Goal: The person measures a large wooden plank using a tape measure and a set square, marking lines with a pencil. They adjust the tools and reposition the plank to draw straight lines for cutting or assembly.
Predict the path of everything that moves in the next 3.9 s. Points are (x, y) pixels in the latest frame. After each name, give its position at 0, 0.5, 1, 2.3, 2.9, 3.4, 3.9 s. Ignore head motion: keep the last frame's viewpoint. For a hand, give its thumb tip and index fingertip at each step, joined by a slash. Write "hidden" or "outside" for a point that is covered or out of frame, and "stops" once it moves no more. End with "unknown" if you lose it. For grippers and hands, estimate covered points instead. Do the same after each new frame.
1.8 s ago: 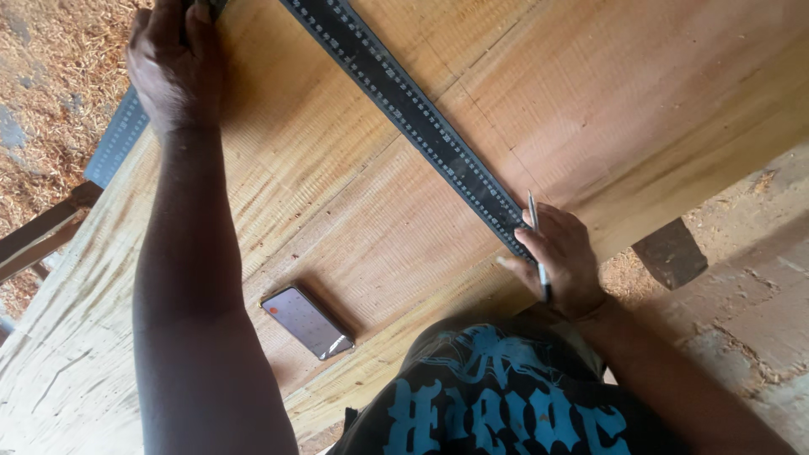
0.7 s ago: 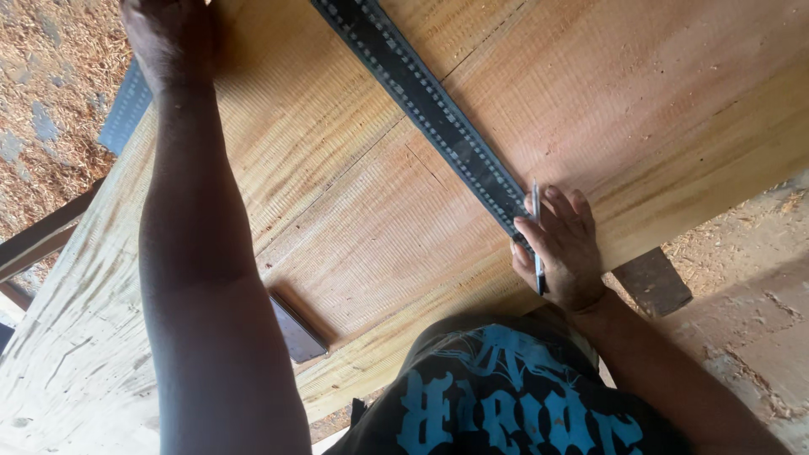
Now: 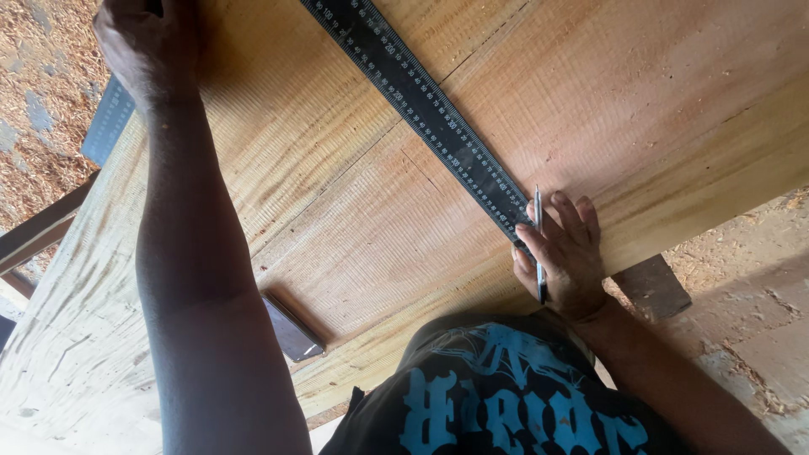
black metal framing square: (404, 83) (405, 86) (404, 86) (394, 55) (400, 75) (405, 77) (408, 79)
silver pen: (540, 244) (540, 245) (580, 231) (542, 218) (542, 227) (542, 229) (549, 230)
left hand: outside/(161, 12) outside/(159, 16) outside outside outside outside outside
right hand: (518, 246)/(522, 222) (517, 249)/(523, 225) (555, 223)/(558, 197) (520, 222)/(525, 196) (521, 228)/(526, 202) (523, 229)/(526, 203) (532, 227)/(535, 203)

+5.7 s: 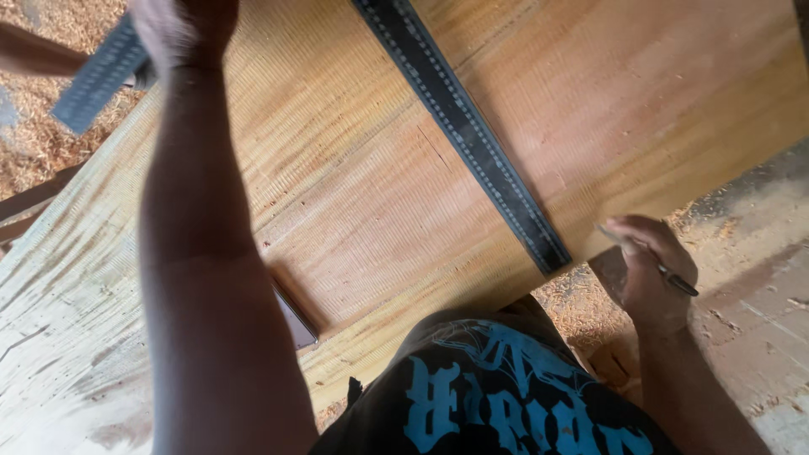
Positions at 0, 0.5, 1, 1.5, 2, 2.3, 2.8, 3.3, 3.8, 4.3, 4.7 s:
black metal framing square: hidden hidden hidden (386, 432) outside outside outside (643, 89) (518, 72) (524, 106) (508, 96)
silver pen: (648, 260) (608, 282) (703, 266) (734, 292) outside outside outside outside outside outside outside
right hand: (631, 243)/(619, 232) (603, 289)/(595, 270) (685, 281)/(680, 265) (710, 301)/(704, 296) outside/(800, 217) outside outside outside outside outside outside

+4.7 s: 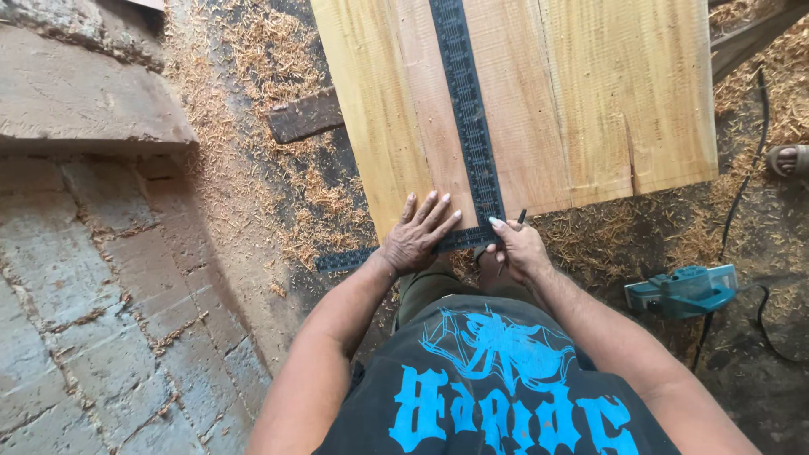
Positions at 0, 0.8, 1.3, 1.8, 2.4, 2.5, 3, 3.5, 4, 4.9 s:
black metal framing square: (466, 101) (470, 104) (469, 109) (468, 97) (476, 98) (475, 94) (472, 100) (494, 98) (509, 96) (505, 99)
silver pen: (516, 227) (522, 229) (519, 230) (546, 88) outside (494, 26) (538, 247) (539, 234) (557, 230) (555, 232)
left hand: (437, 248)/(457, 212) (443, 257)/(460, 217) (440, 252)/(458, 218) (438, 254)/(461, 221) (448, 261)/(466, 225) (449, 261)/(467, 224) (448, 270)/(464, 221) (461, 249)/(478, 209) (472, 251)/(493, 205) (472, 254)/(492, 207)
right hand: (495, 221)/(491, 227) (500, 227)/(494, 234) (497, 230)/(494, 239) (529, 84)/(524, 89) (479, 1)/outside (487, 19)/(478, 13) (524, 244)/(522, 248) (514, 230)/(512, 237) (532, 225)/(530, 229) (530, 229)/(527, 234)

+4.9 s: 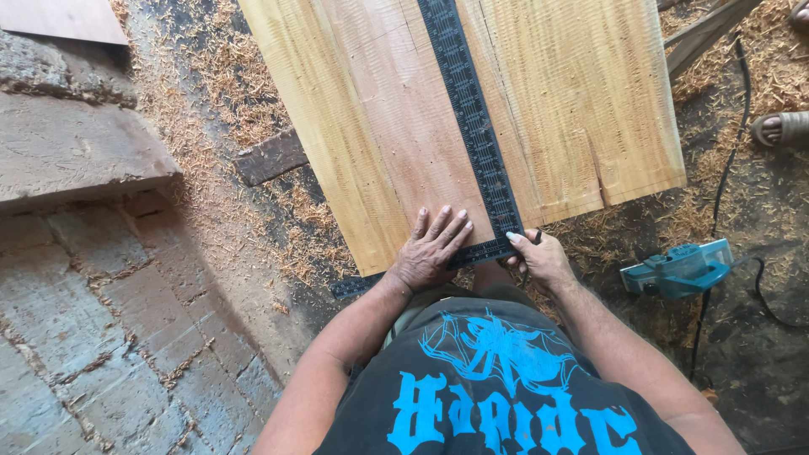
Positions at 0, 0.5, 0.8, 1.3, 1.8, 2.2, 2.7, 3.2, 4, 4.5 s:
black metal framing square: (471, 111) (471, 109) (469, 102) (471, 99) (467, 92) (453, 107) (347, 191) (39, 275) outside outside
silver pen: (536, 239) (605, 192) (515, 35) outside (494, 38) (609, 195) (521, 240) (430, 226) (548, 133) (430, 167)
left hand: (456, 269)/(469, 223) (460, 269)/(471, 225) (457, 271)/(472, 227) (465, 282)/(475, 231) (462, 278)/(475, 227) (445, 276)/(447, 244) (372, 286)/(371, 269) (211, 329)/(202, 314) (25, 178)/(22, 171) outside
right hand: (512, 238)/(509, 242) (601, 166)/(587, 188) (515, 27)/(508, 24) outside (489, 33)/(485, 38) (588, 191)/(574, 182) (509, 249)/(505, 238) (422, 234)/(429, 223) (528, 135)/(535, 147) (418, 159)/(425, 170)

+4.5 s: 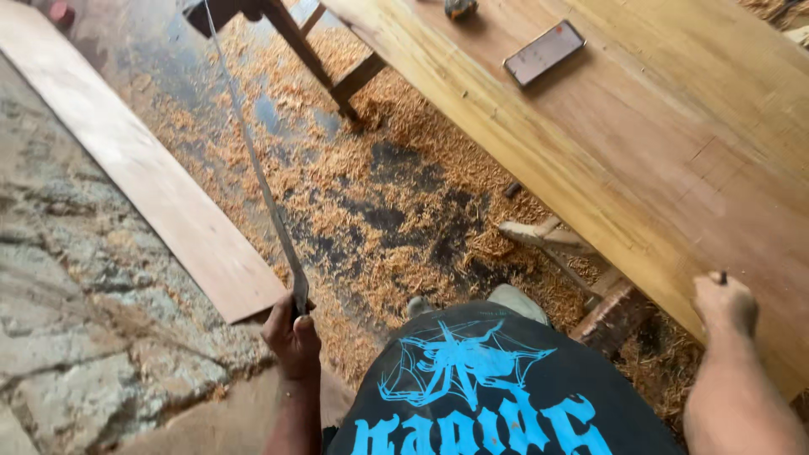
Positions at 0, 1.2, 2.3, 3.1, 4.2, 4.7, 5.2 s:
black metal framing square: (253, 152) outside outside outside outside outside outside
silver pen: (722, 279) (682, 403) (794, 315) (784, 290) (797, 274) (767, 226) (670, 198)
left hand: (308, 315)/(303, 290) (395, 66)/(374, 59) (406, 199)/(395, 198) (504, 190)/(495, 194) (448, 184)/(434, 177) (400, 96)/(398, 81) (385, 55)/(394, 30)
right hand: (704, 277)/(710, 284) (668, 389)/(659, 399) outside outside/(794, 287) outside/(796, 285) (745, 221)/(746, 205) unknown

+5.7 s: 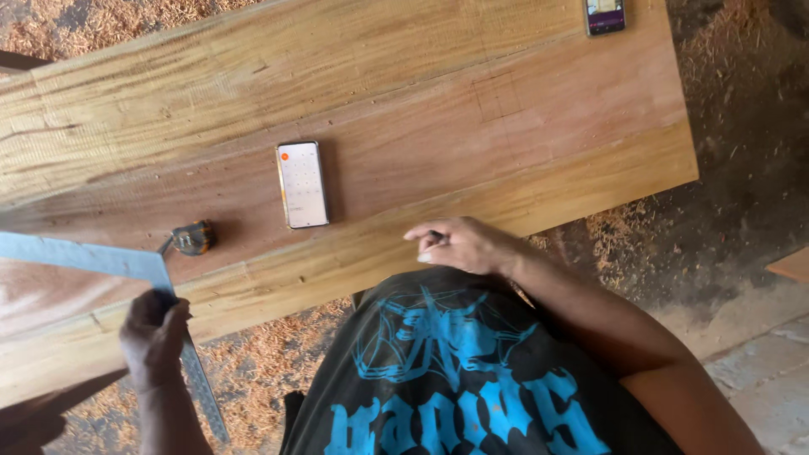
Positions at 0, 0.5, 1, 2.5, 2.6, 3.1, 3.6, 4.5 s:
black metal framing square: (57, 253) (153, 307) (370, 407) (624, 201) (614, 195) (597, 182) (530, 88) (514, 87)
silver pen: (435, 236) (497, 251) hidden hidden hidden hidden hidden (628, 39)
left hand: (181, 306)/(171, 294) (255, 298)/(234, 298) (526, 331)/(496, 338) (629, 192)/(621, 194) (585, 192)/(583, 183) (513, 198)/(517, 198) (514, 133)/(492, 132) (515, 90)/(456, 103)
right hand: (426, 259)/(409, 240) (490, 276)/(468, 256) (544, 342)/(535, 306) (745, 191)/(769, 143) (729, 185)/(749, 139) (702, 167)/(721, 127) (658, 85)/(666, 47) (619, 54)/(610, 51)

